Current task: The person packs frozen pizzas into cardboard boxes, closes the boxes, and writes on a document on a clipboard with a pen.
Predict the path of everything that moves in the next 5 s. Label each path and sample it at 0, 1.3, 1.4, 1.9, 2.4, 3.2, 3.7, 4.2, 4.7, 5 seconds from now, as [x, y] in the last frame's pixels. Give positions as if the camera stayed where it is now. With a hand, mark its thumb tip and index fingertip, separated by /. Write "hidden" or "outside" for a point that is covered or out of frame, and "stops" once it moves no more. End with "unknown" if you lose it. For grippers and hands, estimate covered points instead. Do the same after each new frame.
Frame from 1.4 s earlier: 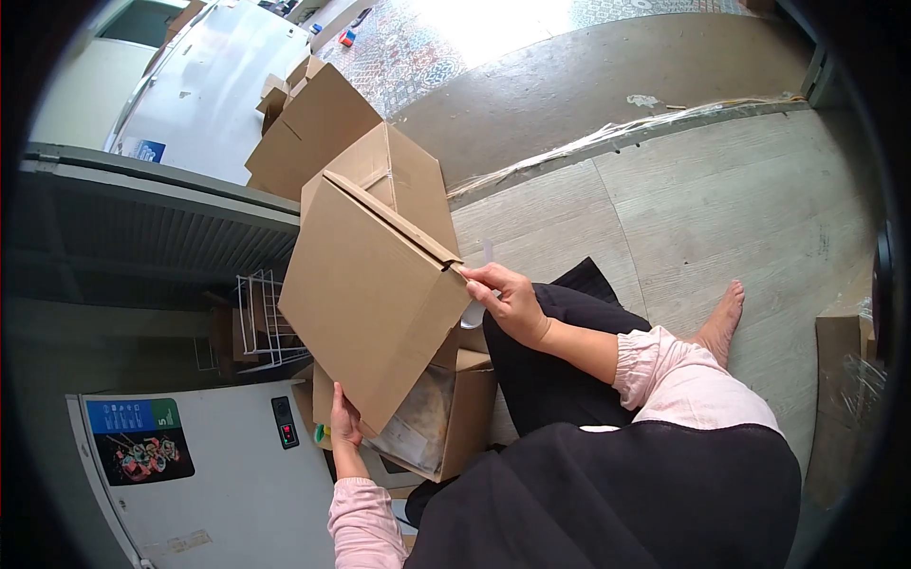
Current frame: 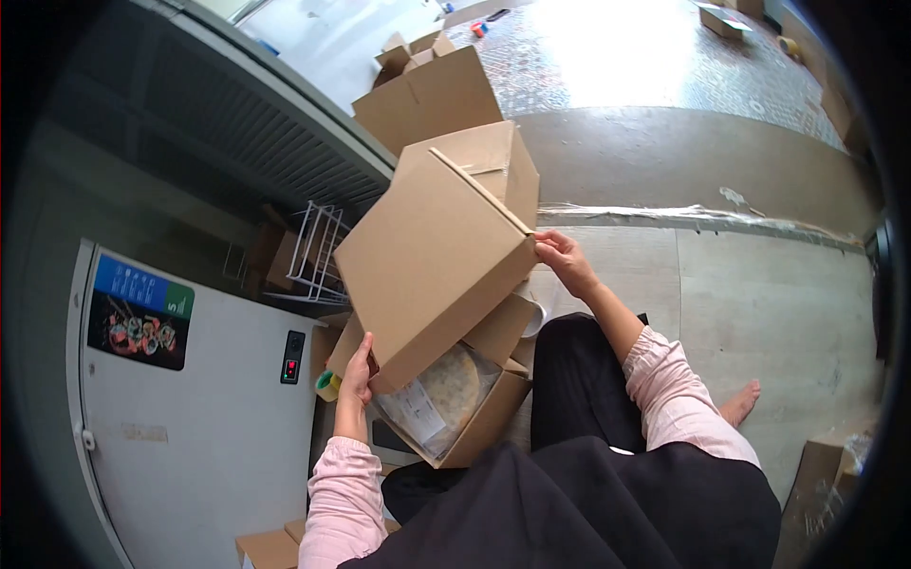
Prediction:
flat cardboard pizza box: [430, 267] [413, 290] [412, 290] [413, 290] [413, 289] [404, 291] [402, 298] [404, 299] [396, 298] [397, 295]
left hand: [367, 333]/[382, 331] [467, 329]/[491, 325] [467, 329]/[489, 325] [462, 332]/[481, 328] [464, 336]/[479, 330] [429, 325]/[467, 326] [452, 343]/[465, 337] [456, 345]/[466, 341] [444, 346]/[459, 343] [446, 346]/[461, 343]
right hand: [539, 242]/[528, 235] [524, 380]/[499, 360] [519, 380]/[499, 358] [507, 365]/[501, 356] [509, 358]/[502, 347] [485, 366]/[484, 347] [484, 370]/[479, 362] [491, 362]/[486, 354] [484, 364]/[475, 361] [482, 364]/[473, 361]

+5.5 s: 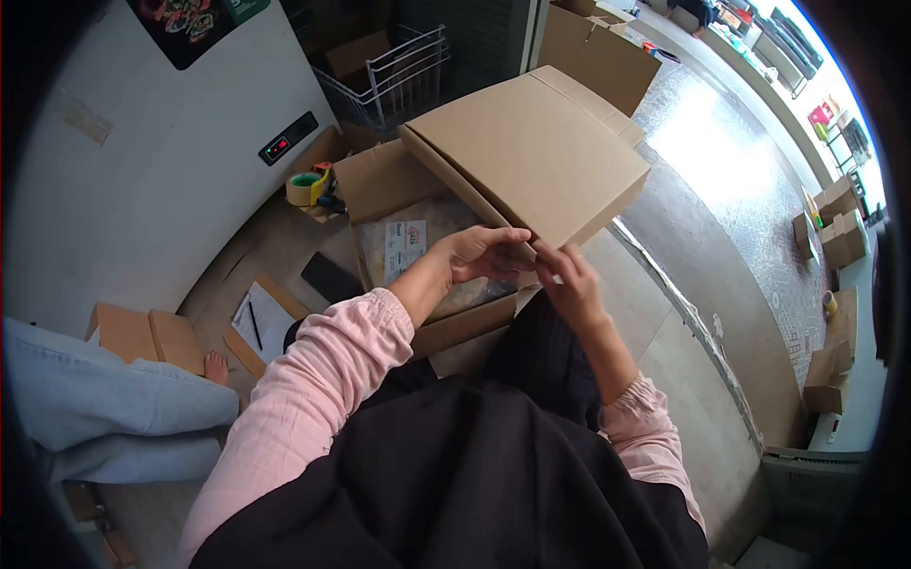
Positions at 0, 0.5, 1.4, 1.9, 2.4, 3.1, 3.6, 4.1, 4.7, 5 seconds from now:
flat cardboard pizza box: [528, 159] [517, 162] [319, 289] [330, 341] [341, 337] [351, 331] [322, 351] [312, 356] stops
taped cardboard carton: [594, 100] [594, 100] [594, 100] [594, 100] [594, 100] [594, 100] [545, 125] [552, 136] [611, 206] [604, 220]
left hand: [524, 234]/[531, 244] [482, 198]/[492, 212] [236, 344]/[264, 336] [248, 388]/[274, 384] [260, 396]/[276, 386] [241, 404]/[254, 393] [267, 396]/[276, 385] [247, 394]/[261, 387] [274, 402]/[296, 393] [269, 418]/[289, 406]
right hand: [544, 267]/[542, 240] [548, 237]/[551, 233] [431, 364]/[436, 304] [413, 426]/[388, 353] [436, 365]/[433, 333] [429, 297]/[450, 270] [514, 93]/[515, 88] [511, 87]/[517, 86] [640, 157]/[655, 158] [675, 220]/[688, 238]

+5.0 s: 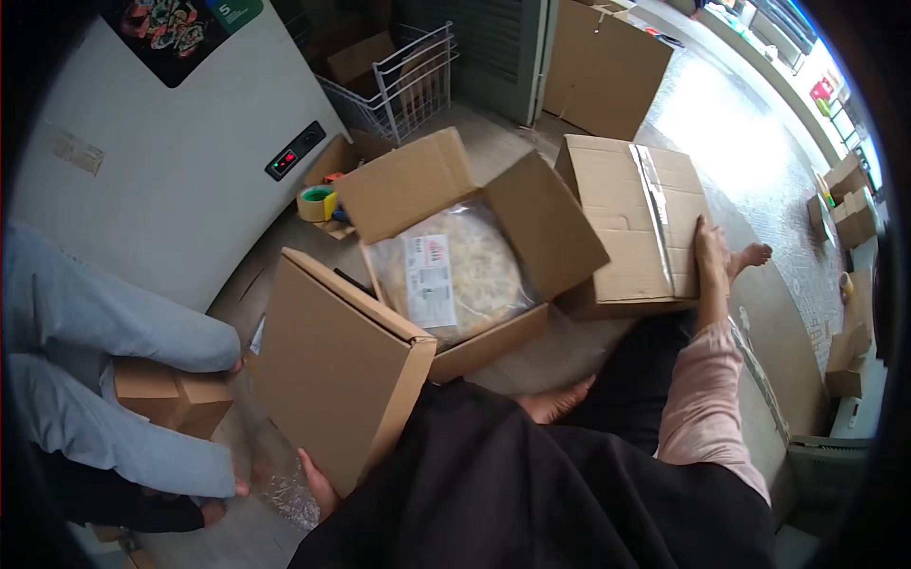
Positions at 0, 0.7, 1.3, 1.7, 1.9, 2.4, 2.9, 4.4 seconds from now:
flat cardboard pizza box: [339, 370] [342, 366] [334, 364] [513, 264] [645, 241] [659, 214] stops
taped cardboard carton: [633, 220] [643, 231] [587, 296] stops
open cardboard carton with flaps: [455, 263] [455, 263] [455, 263] [455, 263] [455, 263] [455, 259] [435, 237] [395, 257]
white tape roll: hidden hidden hidden hidden hidden hidden [539, 271] [456, 327]
left hand: [298, 448]/[318, 433] [298, 443]/[318, 431] [286, 413]/[301, 398] [399, 335]/[390, 296] [570, 258]/[550, 228] [514, 336]/[520, 302] [474, 305]/[472, 291] [342, 329]/[368, 304]
right hand: [705, 217]/[717, 234] [644, 253]/[652, 229] [429, 374]/[436, 335] [667, 356]/[670, 314] [749, 319]/[744, 298] [759, 274]/[759, 269] [550, 325]/[545, 302] [421, 336]/[414, 302]

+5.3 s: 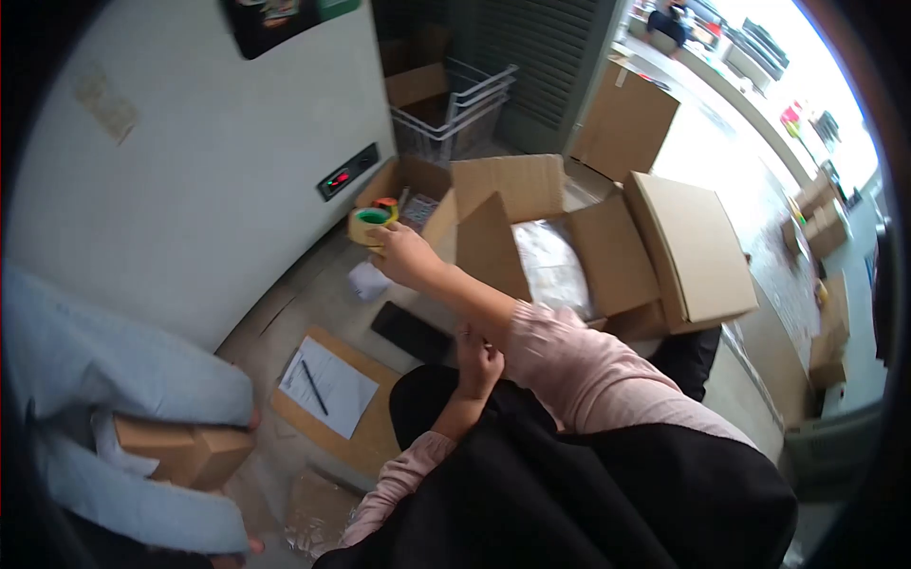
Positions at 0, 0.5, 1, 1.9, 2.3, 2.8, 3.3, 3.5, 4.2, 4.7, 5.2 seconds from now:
open cardboard carton with flaps: [548, 263] [530, 271] [527, 256] [526, 258] [556, 279] [550, 294] [492, 314] [482, 311] [482, 319] [472, 314] [488, 303]
plastic-wrapped frozen pizzas: [551, 267] [551, 267] [551, 267] [551, 267] [551, 267] [551, 267] [529, 303] [518, 298] [518, 305] [517, 305] [517, 288]
white tape roll: [370, 276] [346, 313] stops
left hand: [506, 343]/[489, 318] [485, 310]/[471, 304] [462, 325]/[464, 318] [504, 329]/[493, 325] [528, 397]/[536, 370] [478, 226]/[464, 205] [417, 283]/[421, 275] [415, 283]/[419, 278] [415, 284]/[418, 285] [412, 287]/[413, 294] [418, 289]/[420, 287]
right hand: [386, 257]/[380, 241] [606, 356]/[608, 336] [627, 296]/[606, 290] [511, 179]/[503, 161] [552, 273]/[547, 258] [607, 372]/[600, 353] [487, 319]/[484, 313] [500, 295]/[502, 290] [499, 311]/[494, 303] [496, 321]/[499, 311] [518, 308]/[518, 300]

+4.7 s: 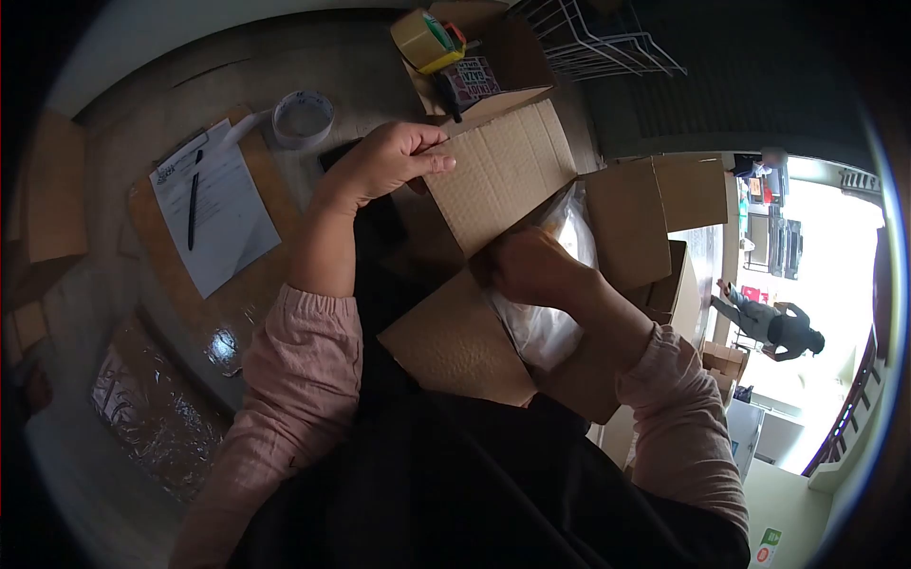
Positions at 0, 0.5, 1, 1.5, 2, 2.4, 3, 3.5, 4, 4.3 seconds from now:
open cardboard carton with flaps: [538, 277] [533, 278] [525, 280] [528, 281] [527, 276] [525, 278] [521, 279] [527, 288] [560, 277] [560, 277]
plastic-wrapped frozen pizzas: [551, 284] [597, 286] [559, 277] [582, 287] [556, 278] [583, 284] [555, 282] [556, 296] [582, 305] [582, 305]
left hand: [455, 161]/[442, 168] [455, 167]/[452, 165] [454, 167]/[447, 167] [456, 167]/[448, 170] [455, 167]/[449, 168] [455, 169]/[448, 167] [451, 169]/[442, 172] [471, 181]/[462, 181] [204, 242]/[203, 230] [151, 194]/[120, 178]
right hand: [503, 275]/[509, 262] [562, 296]/[564, 285] [501, 282]/[501, 279] [547, 294]/[541, 285] [496, 283]/[491, 280] [546, 306]/[536, 283] [478, 277]/[472, 272] [495, 295]/[489, 283] [529, 293]/[513, 280] [282, 244]/[281, 242]

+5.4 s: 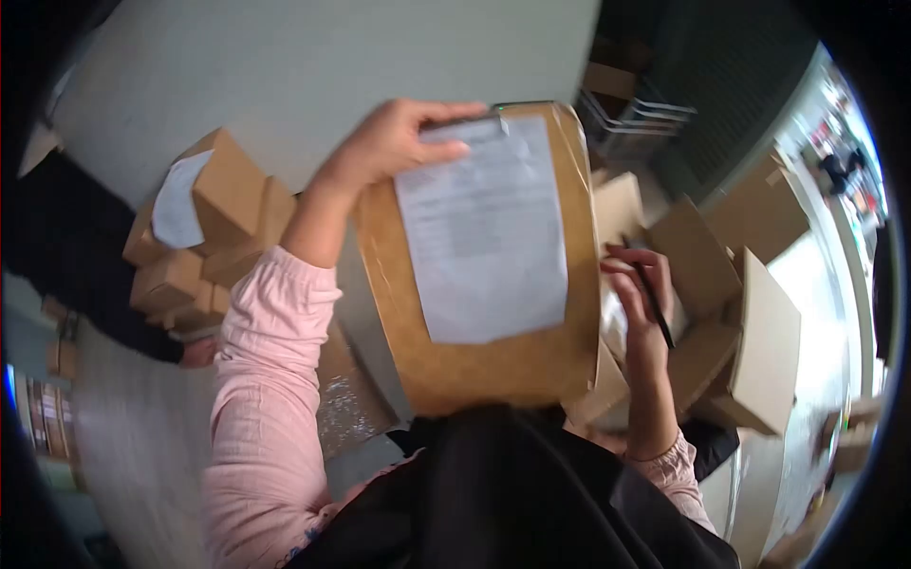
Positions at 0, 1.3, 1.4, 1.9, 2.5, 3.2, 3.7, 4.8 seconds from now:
clipboard with document: [481, 256] [547, 329] [548, 328] [547, 326] hidden hidden hidden [547, 321]
black pen: [651, 296] [576, 358] [579, 357] [577, 357] [595, 353] [598, 349] stops
left hand: [459, 152]/[471, 114] [511, 365]/[520, 336] [511, 366]/[521, 339] [510, 366]/[523, 346] unknown
right hand: [616, 276]/[623, 258] [572, 362]/[571, 346] [574, 363]/[573, 347] [573, 366]/[572, 349] [588, 361]/[592, 344] [590, 355]/[593, 338] stops

